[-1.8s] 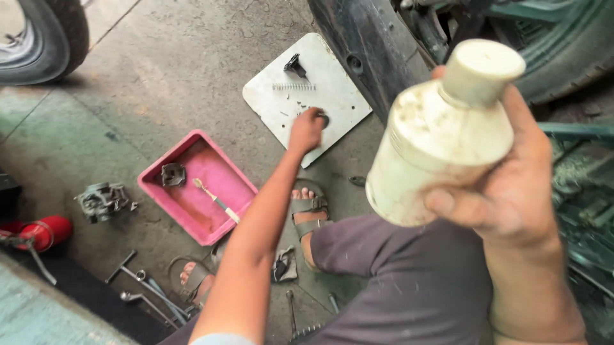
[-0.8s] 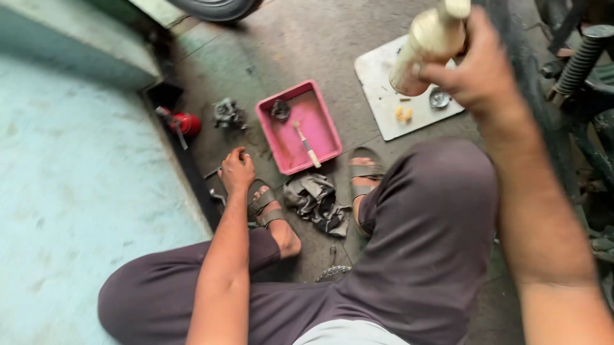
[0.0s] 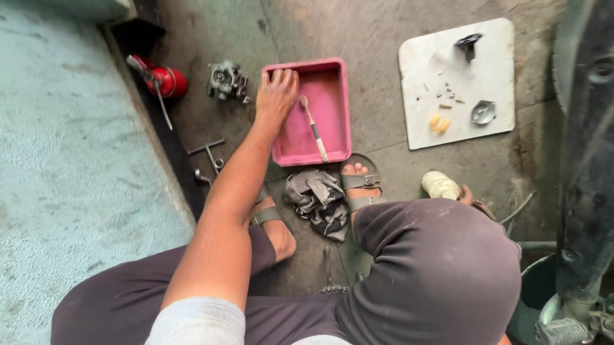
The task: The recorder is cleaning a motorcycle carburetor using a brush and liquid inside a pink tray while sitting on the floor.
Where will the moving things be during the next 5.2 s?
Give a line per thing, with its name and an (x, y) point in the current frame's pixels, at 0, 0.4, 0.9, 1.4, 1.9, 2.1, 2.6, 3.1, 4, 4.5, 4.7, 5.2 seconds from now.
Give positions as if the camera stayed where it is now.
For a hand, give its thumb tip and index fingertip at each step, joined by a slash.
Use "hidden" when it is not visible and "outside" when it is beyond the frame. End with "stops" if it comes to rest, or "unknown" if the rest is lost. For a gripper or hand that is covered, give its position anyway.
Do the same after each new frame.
metal carburetor float bowl: (274, 96) (268, 104) (276, 131) (269, 137) (277, 132) (280, 127) (284, 129) (289, 134) (289, 141) (280, 134) (266, 142) (263, 135)
toothbrush: (315, 129) (315, 129) (306, 127) (297, 104) (309, 132) (309, 135) (311, 141) (321, 143) (329, 143) (318, 113) (295, 107) (302, 145)
left hand: (291, 89)/(290, 76) (282, 109)/(274, 111) (291, 133)/(264, 124) (258, 132)/(277, 122) (273, 123)/(289, 121) (278, 119)/(294, 122) (285, 120)/(298, 121) (289, 124)/(302, 130) (290, 131)/(304, 134) (274, 125)/(280, 122) (264, 138)/(268, 131) (261, 124)/(272, 126)
right hand: (404, 171)/(429, 155) (387, 158)/(394, 149) (307, 140)/(314, 125) (303, 106)/(302, 102) (319, 133)/(313, 126) (315, 147)/(296, 130) (308, 145)/(319, 149) (315, 146)/(319, 144) (305, 140)/(315, 140) (314, 95)/(322, 88) (292, 106)/(291, 98) (295, 144)/(287, 139)

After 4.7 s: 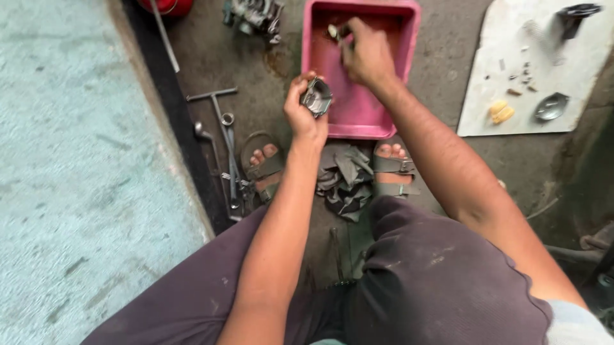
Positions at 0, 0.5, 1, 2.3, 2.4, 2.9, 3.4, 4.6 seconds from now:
metal carburetor float bowl: (317, 97) (327, 93) (327, 88) (328, 95) (330, 98) (328, 97) (331, 100) (326, 89)
toothbrush: (351, 46) (369, 114) (376, 105) (365, 108) (372, 118) (358, 122) (361, 97) (381, 70)
left hand: (302, 82)/(309, 74) (310, 66)/(324, 72) (308, 56)/(327, 70) (293, 47)/(314, 62) (297, 53)/(314, 66) (298, 46)/(312, 61) (309, 48)/(326, 65) (301, 64)/(320, 66)
right hand: (345, 41)/(345, 29) (354, 107)/(345, 98) (356, 106)/(348, 87) (341, 118)/(348, 115) (340, 104)/(351, 105) (343, 107)/(348, 105) (342, 116)/(354, 121) (368, 68)/(359, 53)

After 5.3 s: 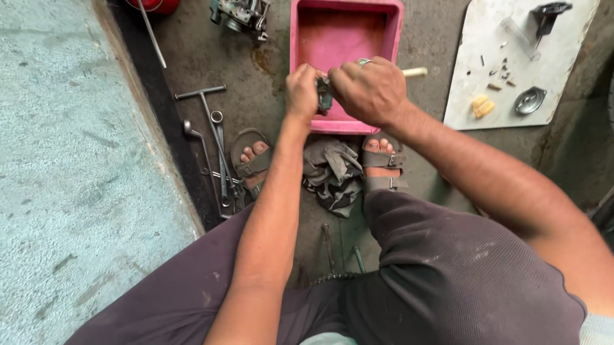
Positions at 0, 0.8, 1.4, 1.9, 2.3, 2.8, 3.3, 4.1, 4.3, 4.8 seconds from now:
metal carburetor float bowl: (323, 95) (329, 93) (329, 100) (306, 83) (319, 60) (378, 125) (376, 140) (364, 138) (372, 153) (377, 166)
toothbrush: (374, 77) (377, 89) (348, 98) (366, 56) (402, 70) (382, 174) (393, 179) (400, 210) (404, 193) (413, 195)
left hand: (313, 69)/(323, 77) (319, 71)/(325, 78) (320, 76)/(329, 83) (286, 75)/(296, 56) (278, 30)/(309, 19) (346, 103)/(369, 54) (360, 116)/(386, 118) (342, 107)/(380, 107) (353, 127)/(386, 123) (361, 149)/(388, 137)
right hand: (331, 83)/(345, 82) (340, 87)/(347, 87) (335, 108)/(348, 113) (342, 40)/(340, 31) (387, 71)/(374, 45) (371, 180)/(376, 164) (391, 195)/(379, 170) (394, 216)/(386, 192) (402, 197)/(409, 178) (404, 206)/(408, 187)

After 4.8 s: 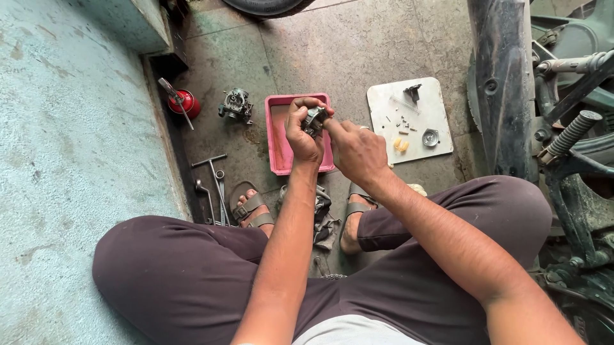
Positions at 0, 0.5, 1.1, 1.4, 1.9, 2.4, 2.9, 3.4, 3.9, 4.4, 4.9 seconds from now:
metal carburetor float bowl: (315, 120) (311, 125) (298, 138) (280, 142) (282, 142) (303, 143) (299, 135) (293, 132) (292, 140) (286, 148) (297, 146)
toothbrush: (335, 127) (328, 144) (314, 151) (308, 132) (308, 121) (317, 139) (314, 142) (310, 150) (311, 149) (299, 125) (329, 132)
left hand: (303, 110)/(314, 103) (298, 116)/(309, 111) (286, 131)/(293, 127) (262, 135)/(271, 132) (267, 138)/(276, 132) (292, 132)/(302, 130) (289, 123)/(300, 125) (279, 124)/(291, 122) (281, 133)/(290, 130) (270, 140)/(286, 138) (285, 132)/(300, 134)
right hand: (333, 136)/(331, 124) (324, 150)/(318, 141) (315, 156)/(301, 148) (309, 134)/(298, 123) (305, 124)/(297, 117) (309, 148)/(306, 143) (312, 142)/(307, 135) (305, 146)/(301, 142) (310, 150)/(306, 148) (298, 128)/(291, 122) (298, 136)/(310, 133)

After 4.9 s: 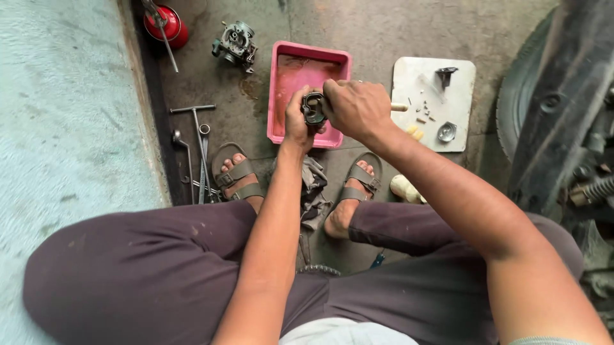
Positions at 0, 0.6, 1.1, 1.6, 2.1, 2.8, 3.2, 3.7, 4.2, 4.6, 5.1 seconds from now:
metal carburetor float bowl: (314, 108) (339, 106) (322, 122) (324, 125) (287, 118) (294, 113) (302, 105) (298, 99) (293, 118) (296, 114) (304, 114)
toothbrush: (363, 104) (403, 115) (357, 129) (366, 131) (314, 73) (310, 114) (309, 123) (320, 114) (326, 92) (322, 98) (334, 94)
left hand: (304, 87)/(321, 94) (333, 77)/(346, 91) (307, 98)/(323, 104) (316, 104)/(325, 113) (271, 105)/(285, 100) (279, 107)/(286, 99) (283, 89)/(298, 94) (281, 91)/(287, 85) (272, 99)/(294, 102) (282, 99)/(293, 101) (291, 94)/(303, 100)
right hand: (323, 100)/(337, 99) (360, 105)/(370, 109) (340, 130)/(347, 123) (340, 124)/(346, 120) (312, 67)/(317, 65) (307, 118)/(305, 105) (305, 119)/(305, 114) (318, 117)/(318, 110) (303, 86)/(306, 84) (311, 100)/(314, 97) (307, 102)/(315, 98)

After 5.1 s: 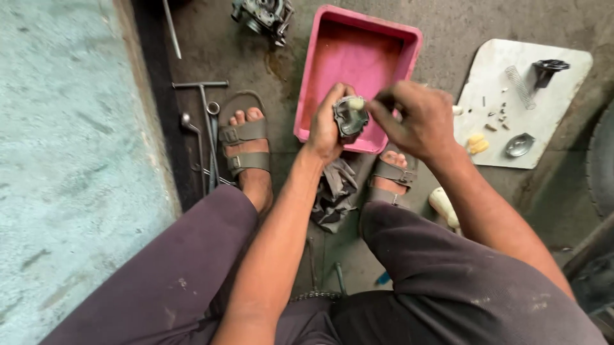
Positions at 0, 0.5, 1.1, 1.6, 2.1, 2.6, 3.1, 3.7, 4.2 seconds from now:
metal carburetor float bowl: (350, 117) (356, 123) (324, 119) (335, 122) (334, 119) (329, 116) (332, 115) stops
toothbrush: (404, 107) (406, 102) (370, 58) (377, 109) (380, 103) (391, 103) (403, 110) (376, 129) (378, 133)
left hand: (338, 84)/(353, 96) (342, 90)/(358, 88) (305, 98)/(318, 103) (320, 101)/(332, 98) (318, 98)/(328, 95) (311, 94)/(322, 91) (316, 94)/(324, 92) (309, 95)/(315, 103) (303, 94)/(315, 101)
right hand: (361, 110)/(374, 106) (362, 100)/(378, 101) (370, 57)/(369, 49) (353, 109)/(358, 102) (352, 104)/(358, 100) (364, 109)/(369, 106) (376, 118)/(381, 116) (350, 139)/(356, 134) (349, 142)/(357, 136)

